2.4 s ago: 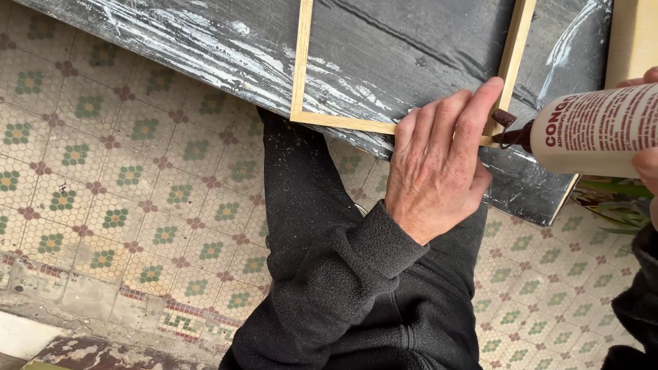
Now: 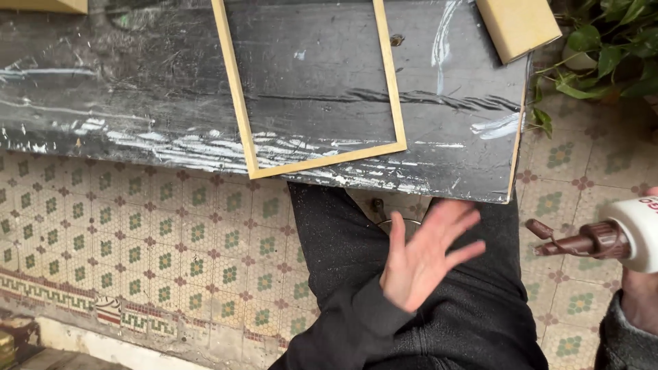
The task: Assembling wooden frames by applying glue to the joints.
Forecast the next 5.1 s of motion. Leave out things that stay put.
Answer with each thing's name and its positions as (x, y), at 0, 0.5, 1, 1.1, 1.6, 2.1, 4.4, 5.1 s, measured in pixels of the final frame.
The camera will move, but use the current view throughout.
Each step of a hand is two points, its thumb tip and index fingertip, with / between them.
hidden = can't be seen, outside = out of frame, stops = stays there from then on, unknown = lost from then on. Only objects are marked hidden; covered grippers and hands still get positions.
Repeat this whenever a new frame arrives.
large rectangular wooden frame: (308, 62) (308, 62) (308, 62) (308, 62) (308, 62) (274, 27) (172, 358) (124, 366)
white glue bottle with brown nozzle: hidden (636, 208) outside outside (639, 202) outside (476, 217) (333, 276)
left hand: (389, 220)/(463, 205) (415, 241)/(426, 248) (373, 218)/(382, 230) (363, 222)/(369, 232) (349, 221)/(362, 238) (358, 141)/(362, 127) (359, 302)/(317, 317) (307, 270)/(275, 289)

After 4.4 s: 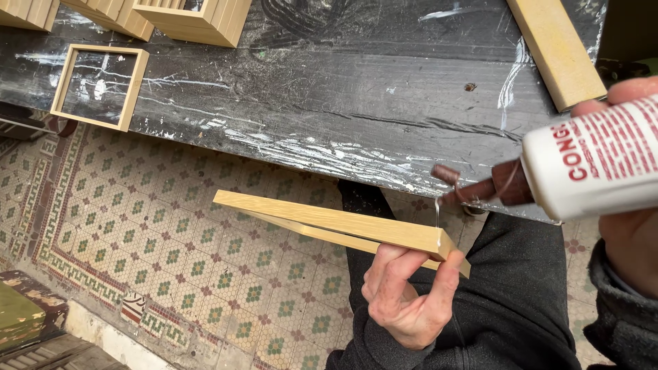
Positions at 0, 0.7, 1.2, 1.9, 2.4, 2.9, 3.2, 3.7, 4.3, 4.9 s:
large rectangular wooden frame: (344, 230) (283, 247) (283, 251) (286, 251) (264, 257) (229, 269) (255, 251) (293, 253) (296, 261) (265, 260)
white glue bottle with brown nozzle: (586, 162) (512, 161) (524, 165) (527, 162) outside outside (383, 4) (315, 28) stops
left hand: (460, 255)/(432, 249) (416, 230)/(394, 230) (418, 232)/(395, 231) (423, 232)/(400, 234) (396, 243)/(373, 245) (351, 247)/(329, 249) (345, 237)/(322, 237) (344, 270)/(330, 249) (376, 295)/(357, 274) (381, 274)/(357, 265)
right hand: outside/(611, 107) (595, 162)/(561, 116) (607, 163)/(575, 109) (617, 156)/(550, 116) outside outside outside (357, 275)/(304, 216) (405, 328)/(357, 259) (387, 367)/(362, 232)

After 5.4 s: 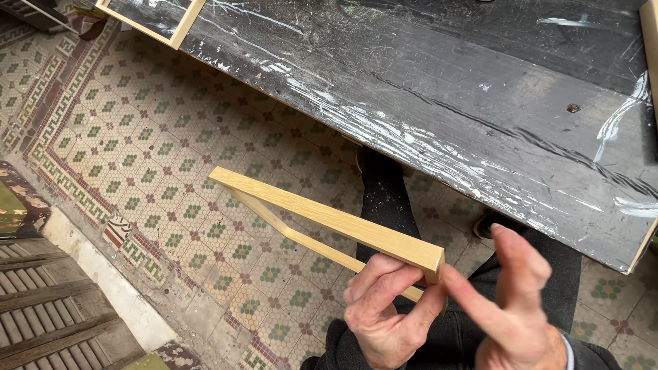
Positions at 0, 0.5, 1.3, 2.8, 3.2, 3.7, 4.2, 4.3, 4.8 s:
large rectangular wooden frame: (331, 231) (338, 232) (332, 229) (312, 229) (308, 228) (308, 228) (313, 227) (314, 228) (327, 224)
left hand: (445, 282)/(426, 267) (450, 289)/(428, 275) (453, 285)/(435, 272) (453, 276)/(436, 262) (452, 265)/(435, 257) (453, 267)/(434, 257) (458, 271)/(444, 262) (457, 270)/(444, 259) (462, 284)/(447, 272)
right hand: outside/(449, 273) (449, 345)/(482, 249) outside/(451, 243) (600, 262)/(488, 189) outside/(536, 253) (643, 348)/(497, 223) outside/(469, 228) outside/(465, 232) outside/(468, 238)

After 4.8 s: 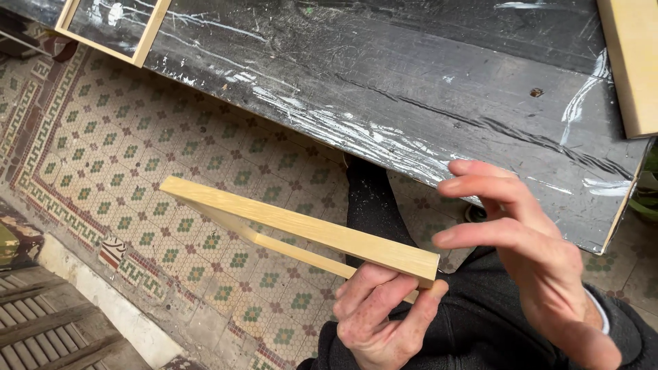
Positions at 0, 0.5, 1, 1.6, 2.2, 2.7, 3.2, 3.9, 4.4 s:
large rectangular wooden frame: (301, 234) (324, 227) (326, 236) (288, 239) (266, 246) (261, 250) (265, 247) (288, 232) (296, 227)
left hand: (443, 284)/(425, 274) (456, 293)/(436, 285) (344, 237)/(332, 219) (291, 239)/(282, 191) (381, 257)/(376, 222) (386, 252)/(376, 219) (394, 253)/(384, 219) (391, 264)/(389, 225) (393, 264)/(383, 218)
right hand: (633, 347)/(445, 236) (648, 355)/(472, 280) (603, 244)/(447, 207) (532, 228)/(487, 224) outside/(407, 245) outside/(435, 247) outside/(423, 278) outside/(428, 253) (411, 280)/(418, 199)

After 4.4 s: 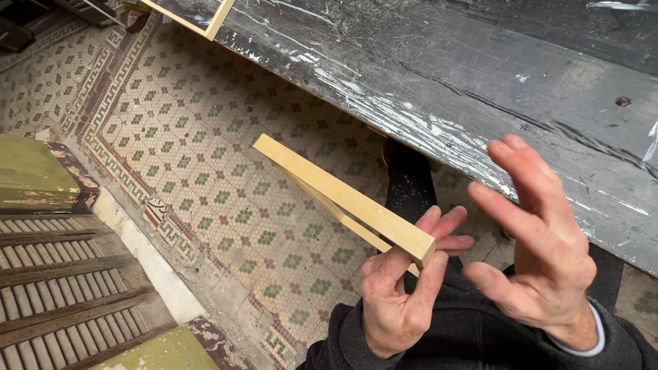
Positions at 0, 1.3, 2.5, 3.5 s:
large rectangular wooden frame: (344, 206) (316, 220) (291, 195) (272, 213)
white glue bottle with brown nozzle: outside outside outside (574, 22)
left hand: (439, 254)/(434, 207) (356, 225)/(363, 202) (374, 235)/(384, 209) (365, 242)/(388, 219)
right hand: (466, 266)/(480, 187) (565, 206)/(532, 256) (553, 38)/(499, 50) outside

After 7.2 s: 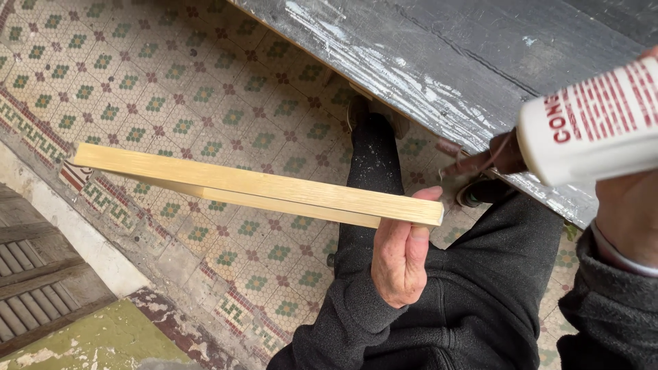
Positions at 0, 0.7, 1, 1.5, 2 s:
large rectangular wooden frame: (259, 190) (250, 198) (285, 178) (338, 168) (333, 168)
left hand: (421, 222)/(433, 196) (386, 216)/(399, 194) (398, 211)/(415, 196) (398, 234)/(434, 216) (410, 247)/(440, 220)

